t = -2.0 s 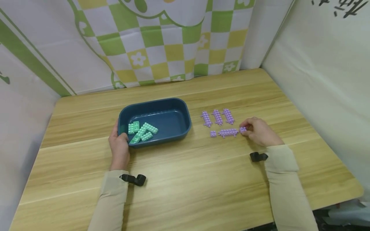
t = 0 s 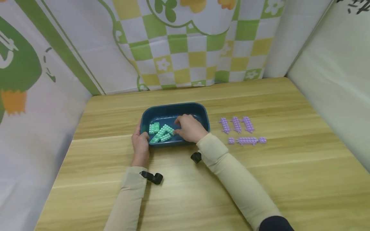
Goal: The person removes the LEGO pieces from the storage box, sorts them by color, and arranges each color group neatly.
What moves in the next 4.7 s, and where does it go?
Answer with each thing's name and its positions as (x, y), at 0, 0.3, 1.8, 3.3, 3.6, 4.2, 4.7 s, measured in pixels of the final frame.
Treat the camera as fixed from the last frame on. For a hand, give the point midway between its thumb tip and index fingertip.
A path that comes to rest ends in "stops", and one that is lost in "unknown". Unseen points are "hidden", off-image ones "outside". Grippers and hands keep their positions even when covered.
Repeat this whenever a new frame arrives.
long mint green brick: (169, 130) (170, 129) (187, 119) (188, 155) stops
right hand: (177, 129) (174, 131) (193, 121) (199, 149) (199, 149) (200, 150) (180, 129)

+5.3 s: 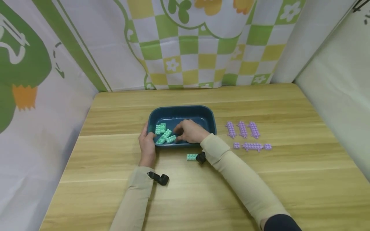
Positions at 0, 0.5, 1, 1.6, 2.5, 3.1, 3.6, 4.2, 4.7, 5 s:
mint green brick: (171, 139) (172, 139) (193, 128) (219, 150) (214, 155) stops
right hand: (177, 137) (177, 138) (198, 130) (224, 152) (220, 156) (219, 157) (219, 157) (193, 131) (174, 132) (172, 133)

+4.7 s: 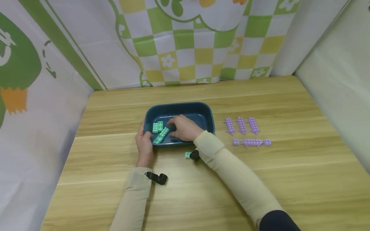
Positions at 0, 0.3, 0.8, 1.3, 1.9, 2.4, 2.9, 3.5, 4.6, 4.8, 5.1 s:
mint green brick: (164, 132) (164, 133) (166, 134) (175, 129) (206, 125) (226, 138) (224, 151) stops
right hand: (171, 130) (169, 131) (169, 134) (178, 129) (208, 128) (229, 141) (227, 153) (230, 155) (229, 154) (229, 154) (227, 143)

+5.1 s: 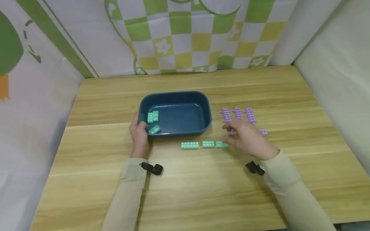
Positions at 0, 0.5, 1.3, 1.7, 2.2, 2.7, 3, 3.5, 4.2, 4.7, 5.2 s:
mint green brick: (154, 130) (154, 130) (154, 129) (157, 124) (171, 115) (191, 112) (197, 115) (208, 119) (222, 126) (234, 134) (236, 142)
right hand: (224, 135) (169, 122) (158, 129) (163, 126) (172, 117) (188, 113) (194, 114) (207, 120) (221, 128) (231, 136) (235, 144)

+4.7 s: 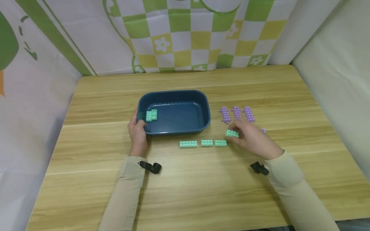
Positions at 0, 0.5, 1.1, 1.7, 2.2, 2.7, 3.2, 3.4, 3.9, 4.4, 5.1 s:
mint green brick: (232, 133) (235, 141) stops
mint green brick: (154, 114) (154, 114) (154, 114) (154, 114) (154, 114) (154, 114) (154, 114) (154, 114) (154, 114) (154, 116) (168, 111)
right hand: (229, 135) (234, 143) (233, 145) (233, 146) (233, 145) (211, 121) (163, 120) (160, 118) (158, 115) (157, 116) (167, 112)

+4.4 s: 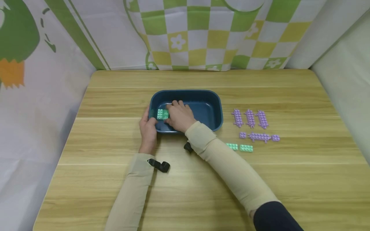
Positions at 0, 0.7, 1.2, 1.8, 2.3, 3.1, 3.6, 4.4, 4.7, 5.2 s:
mint green brick: (166, 114) (180, 111) (199, 126) (201, 153) (197, 152) stops
right hand: (169, 115) (180, 112) (196, 127) (202, 157) (200, 153) (198, 155) (198, 155) (193, 127) (177, 116) (163, 113)

